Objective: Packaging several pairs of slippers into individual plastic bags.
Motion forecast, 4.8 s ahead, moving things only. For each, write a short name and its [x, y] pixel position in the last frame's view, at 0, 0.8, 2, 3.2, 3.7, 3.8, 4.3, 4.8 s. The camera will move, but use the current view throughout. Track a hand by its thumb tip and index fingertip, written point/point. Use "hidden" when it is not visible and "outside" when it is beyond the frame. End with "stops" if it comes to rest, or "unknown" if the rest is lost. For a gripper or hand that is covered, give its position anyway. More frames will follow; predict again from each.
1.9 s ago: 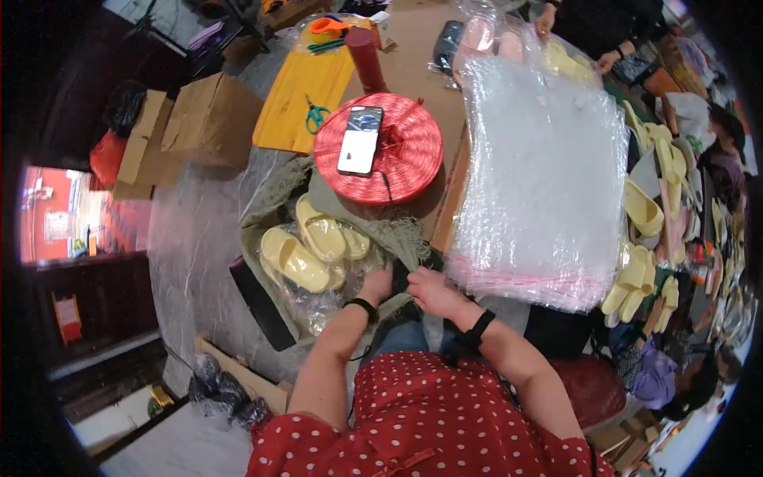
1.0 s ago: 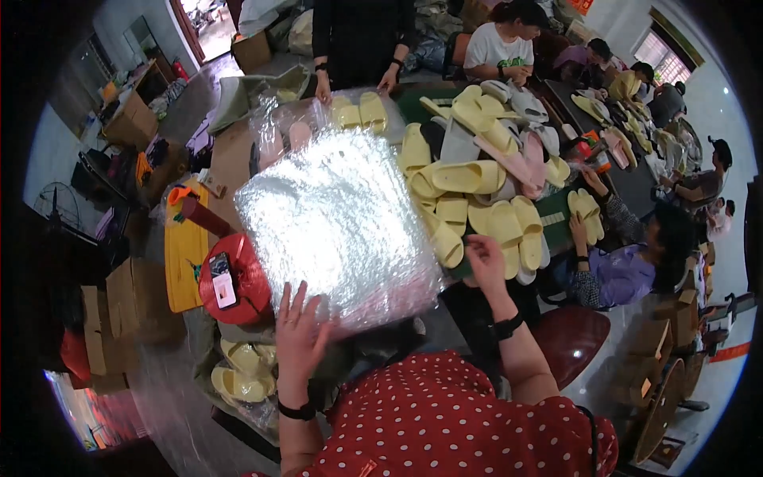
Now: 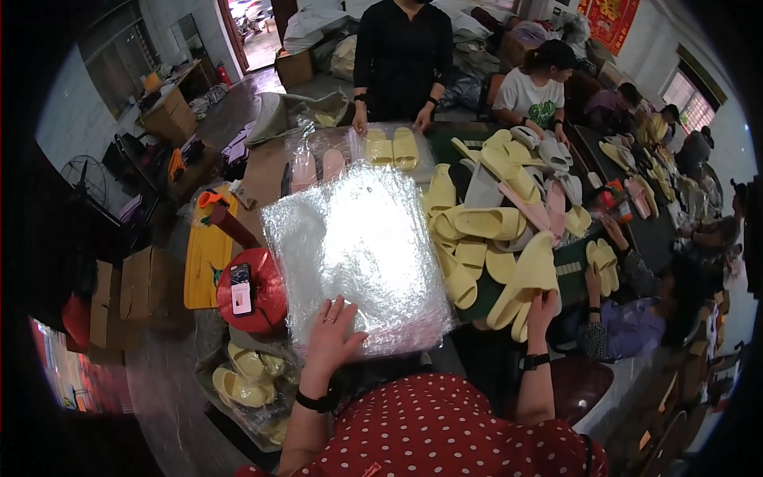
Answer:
pair of yellow slippers: [525, 284] [356, 281] [481, 319] [412, 347] [376, 274] [368, 257] [355, 270] [355, 270]
clear plastic bag: [358, 260] [358, 260] [351, 266] [343, 271] [361, 286] stops
left hand: [363, 337]/[351, 307] [365, 336]/[356, 311] [366, 311]/[364, 298] [353, 322]/[363, 300] [375, 365]/[399, 350] [369, 368]/[392, 354] [307, 328]/[313, 334] [319, 338]/[319, 336]
right hand: [534, 292]/[539, 284] [358, 286]/[372, 278] [490, 321]/[493, 300] [409, 356]/[423, 350] [380, 274]/[386, 272] [373, 264]/[380, 254] [455, 390]/[448, 387] [445, 313]/[444, 310]

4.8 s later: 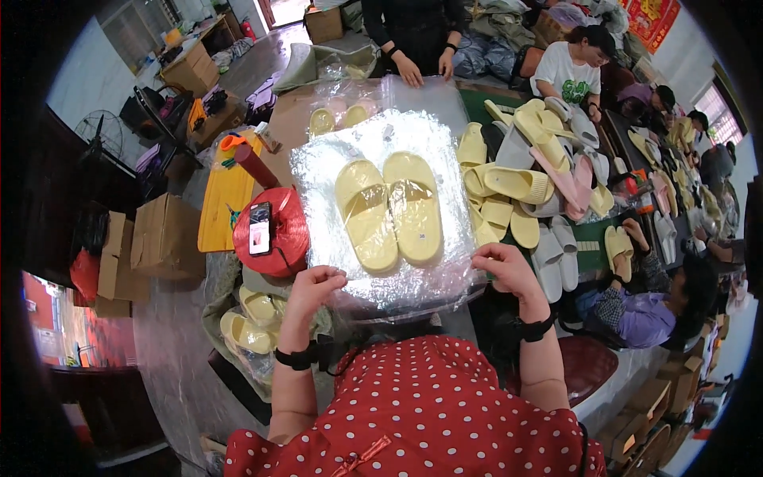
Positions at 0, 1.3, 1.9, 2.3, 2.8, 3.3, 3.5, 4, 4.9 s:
pair of yellow slippers: [389, 211] [372, 194] [243, 335] [291, 352] [291, 355] hidden hidden hidden hidden
clear plastic bag: [389, 224] [375, 197] [244, 334] [291, 354] [290, 356] hidden hidden hidden hidden
left hand: [342, 277]/[343, 275] [380, 276]/[339, 241] [236, 369]/[221, 353] [280, 360]/[272, 334] [279, 358]/[274, 335] [342, 345]/[335, 327] [333, 334]/[322, 315] [364, 282]/[360, 256] [380, 276]/[372, 248]
right hand: [475, 262]/[473, 260] [418, 255]/[435, 225] [369, 290]/[366, 274] [351, 346]/[322, 340] [339, 349]/[339, 345] [343, 346]/[345, 339] [339, 351]/[329, 344] [523, 239]/[522, 236] [452, 226]/[450, 217]

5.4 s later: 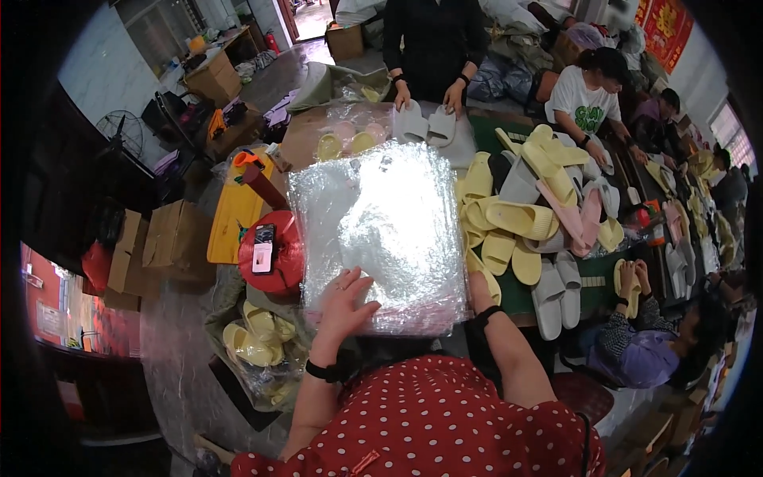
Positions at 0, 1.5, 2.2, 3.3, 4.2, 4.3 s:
pair of yellow slippers: [482, 277] [353, 252] [377, 258] [489, 258] [408, 335] [409, 330]
left hand: [375, 306]/[368, 279] [338, 273]/[340, 244] [341, 254]/[330, 236] [370, 304]/[371, 278] [368, 287]/[374, 274] [370, 290]/[377, 277]
right hand: [466, 278]/[464, 272] [383, 246]/[383, 243] [380, 256]/[394, 247] [500, 261]/[508, 264] [422, 330]/[433, 322] [420, 325]/[432, 317]

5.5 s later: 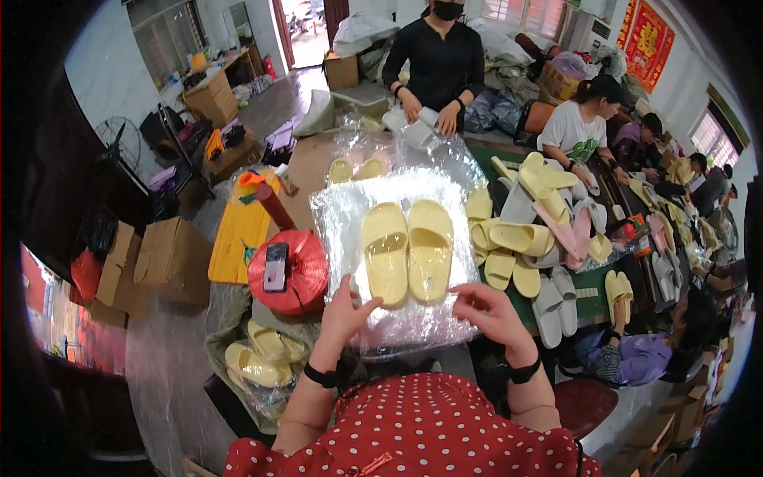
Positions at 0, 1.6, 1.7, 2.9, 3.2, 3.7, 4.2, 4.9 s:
left hand: [376, 300]/[347, 275] [385, 306]/[352, 280] [384, 306]/[352, 280] [373, 313]/[351, 286] [362, 343]/[381, 323] [352, 317]/[355, 310] [349, 318]/[352, 309] [363, 287]/[365, 296]
right hand: [455, 311]/[449, 289] [434, 290]/[437, 260] [434, 288]/[438, 258] [472, 292]/[462, 271] [484, 322]/[463, 309] [480, 319]/[467, 301] [452, 338]/[445, 326] [466, 270]/[471, 272]

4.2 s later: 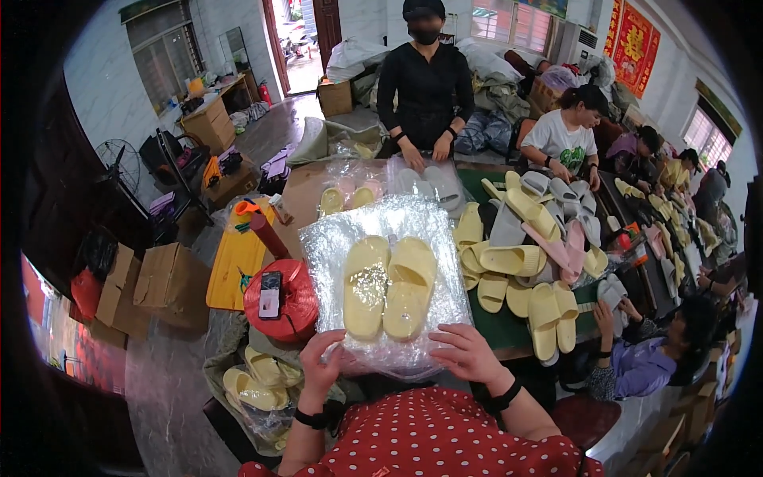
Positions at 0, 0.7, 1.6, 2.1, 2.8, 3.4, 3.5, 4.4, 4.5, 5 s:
pair of yellow slippers: [389, 287] [394, 282] [394, 280] [410, 277] [285, 324] [288, 409] [291, 411] hidden hidden hidden
clear plastic bag: [387, 296] [395, 283] [393, 280] [412, 276] [302, 319] [297, 413] [298, 414] hidden hidden hidden
left hand: [338, 345]/[341, 337] [353, 315]/[355, 324] [378, 311]/[351, 300] [369, 320]/[371, 309] [301, 377]/[294, 361] [282, 430]/[280, 421] [283, 425]/[281, 415] [340, 387]/[332, 386] [342, 388]/[335, 383] [296, 382]/[293, 380]
right hand: [440, 362]/[433, 351] [453, 295]/[459, 297] [421, 310]/[424, 298] [438, 313]/[461, 284] [369, 350]/[370, 320] [324, 407]/[327, 378] [322, 400]/[336, 372] [328, 375]/[327, 373] [328, 376]/[328, 373] [354, 405]/[339, 393]

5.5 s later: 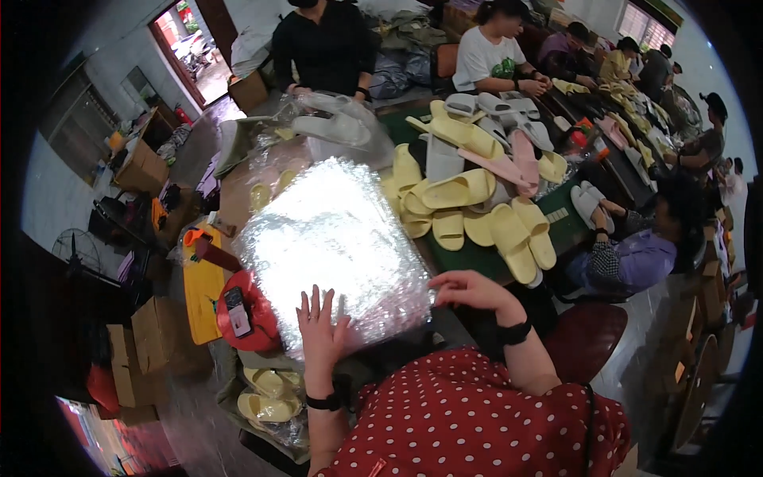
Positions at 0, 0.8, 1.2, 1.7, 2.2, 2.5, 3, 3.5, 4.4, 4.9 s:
pair of yellow slippers: [522, 238] [522, 243] [454, 231] [368, 255] [465, 261] [391, 322] [376, 292] [332, 247] [325, 260] [325, 260]
clear plastic bag: [336, 256] [336, 256] [336, 256] [336, 256] [328, 264] [322, 257] [325, 264] [329, 270] [333, 269] [337, 272]
left hand: [347, 320]/[333, 296] [354, 322]/[336, 298] [362, 318]/[345, 292] [365, 318]/[350, 294] [337, 309]/[334, 291] [337, 291]/[338, 276] [366, 313]/[369, 286] [348, 327]/[336, 292] [312, 348]/[308, 327] [329, 356]/[320, 341]
right hand: [444, 296]/[433, 285] [531, 248]/[533, 244] [464, 245]/[463, 229] [372, 257]/[380, 250] [475, 266]/[475, 251] [422, 325]/[415, 304] [380, 299]/[387, 289] [333, 253]/[344, 236] [429, 309]/[413, 304] [427, 278]/[423, 278]

